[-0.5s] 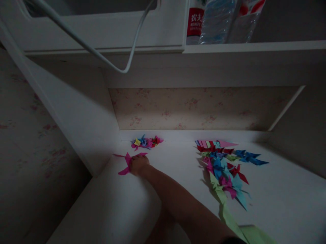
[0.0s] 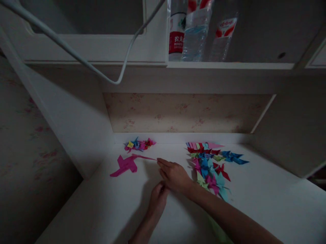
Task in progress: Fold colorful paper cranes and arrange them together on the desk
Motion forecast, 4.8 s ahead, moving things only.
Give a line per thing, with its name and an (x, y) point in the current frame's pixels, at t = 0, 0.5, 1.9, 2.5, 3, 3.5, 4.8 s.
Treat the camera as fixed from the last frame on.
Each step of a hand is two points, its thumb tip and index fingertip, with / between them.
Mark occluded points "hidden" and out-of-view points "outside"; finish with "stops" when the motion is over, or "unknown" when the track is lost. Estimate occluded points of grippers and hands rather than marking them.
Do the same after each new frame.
pink folded paper triangle: (145, 157) (169, 184) (180, 188) (181, 187) (183, 185) (185, 186) hidden
left hand: (170, 184)/(171, 189) (168, 182)/(171, 185) (168, 185)/(170, 190) (166, 181)/(166, 176) (172, 186)/(172, 192) (177, 188)/(176, 194) (173, 188)/(174, 188)
right hand: (161, 171)/(155, 164) (195, 205)/(183, 196) (199, 194)/(194, 200) (200, 194)/(198, 191) stops

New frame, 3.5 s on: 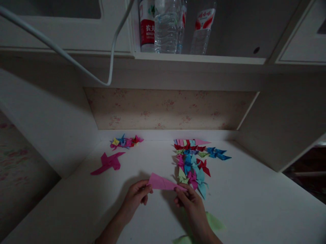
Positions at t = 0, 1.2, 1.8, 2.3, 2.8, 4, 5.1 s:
pink folded paper triangle: (162, 183) hidden (204, 143) stops
left hand: (153, 185)/(152, 190) (151, 185)/(153, 184) (151, 184)/(154, 186) (152, 186)/(154, 187) (154, 192)/(155, 197) (157, 193)/(154, 198) unknown

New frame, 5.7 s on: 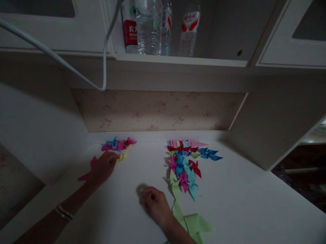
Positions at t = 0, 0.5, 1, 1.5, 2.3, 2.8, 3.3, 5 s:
small yellow origami: (122, 157) (149, 185) (148, 185) (147, 185) (142, 175) (184, 151) (194, 153) (191, 157)
left hand: (115, 160)/(119, 159) (145, 188)/(144, 183) (143, 188)/(144, 189) (142, 186)/(143, 187) (140, 179)/(138, 178) (180, 151)/(181, 153) (191, 149)/(189, 147) (188, 154)/(186, 150)
right hand: (144, 192)/(141, 197) (150, 184)/(147, 188) (153, 182)/(152, 185) (152, 183)/(152, 188) (154, 183)/(152, 188) (152, 184)/(151, 188) (150, 187)/(149, 191) (150, 184)/(147, 194)

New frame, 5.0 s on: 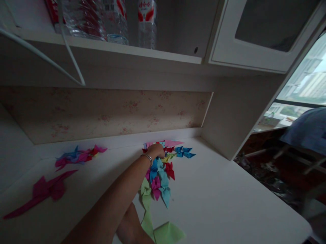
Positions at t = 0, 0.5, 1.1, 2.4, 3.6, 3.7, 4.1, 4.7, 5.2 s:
left hand: (162, 155)/(160, 152) (163, 154)/(162, 150) (162, 155)/(161, 152) (97, 215)/(84, 232) (92, 217)/(78, 233) (93, 217)/(78, 232) (92, 217)/(78, 232) (93, 217)/(80, 230) (94, 215)/(83, 228)
right hand: (109, 204)/(104, 218) (107, 206)/(103, 221) (107, 207)/(103, 221) (105, 208)/(107, 213) (104, 211)/(106, 214) (104, 211)/(106, 214) (105, 211)/(106, 215) (99, 185)/(97, 190) (92, 168)/(87, 161)

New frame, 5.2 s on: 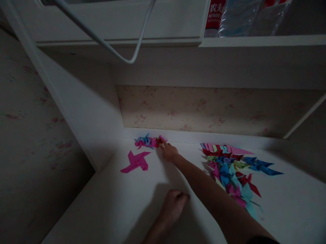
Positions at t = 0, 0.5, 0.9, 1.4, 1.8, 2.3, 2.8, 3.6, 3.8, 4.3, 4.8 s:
small red origami: (159, 142) (160, 141) (165, 145) (195, 188) (206, 205) (205, 213) (205, 210) (203, 208) (204, 210) (208, 204) (264, 166)
left hand: (186, 197)/(182, 204) (187, 195)/(182, 201) (188, 193)/(181, 200) (192, 192)/(190, 193) (201, 202)/(200, 208) (201, 207)/(200, 212) (198, 207)/(197, 213) (201, 206)/(199, 210) (203, 208)/(200, 214) (203, 207)/(201, 211) (199, 204)/(197, 210)
right hand: (164, 154)/(159, 147) (161, 150)/(161, 145) (171, 149)/(167, 148) (203, 186)/(200, 189) (214, 208)/(211, 212) (214, 212)/(210, 216) (217, 206)/(214, 208) (216, 210)/(211, 204) (216, 211)/(211, 201) (220, 207)/(216, 207) (281, 174)/(274, 169)

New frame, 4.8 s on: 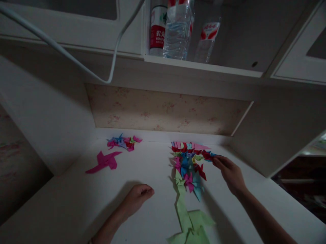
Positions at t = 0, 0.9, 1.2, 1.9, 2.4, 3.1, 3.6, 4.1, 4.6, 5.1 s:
small red origami: (207, 156) (199, 160) stops
lavender paper crane: (121, 144) (121, 144) (121, 144) (121, 144) (121, 144) (121, 144) (121, 144) (124, 142) (128, 141) (147, 183)
left hand: (154, 190)/(153, 197) (154, 189)/(153, 196) (153, 190)/(153, 196) (153, 190)/(152, 197) (152, 189)/(151, 196) (138, 167)/(139, 170) unknown
right hand: (214, 160)/(213, 158) (204, 160)/(202, 161) (205, 160)/(203, 159) (168, 181)/(167, 180) (152, 182)/(149, 185) (150, 182)/(146, 186) (149, 183)/(145, 187) (150, 184)/(144, 187) (149, 183)/(145, 187) (156, 177)/(147, 182)

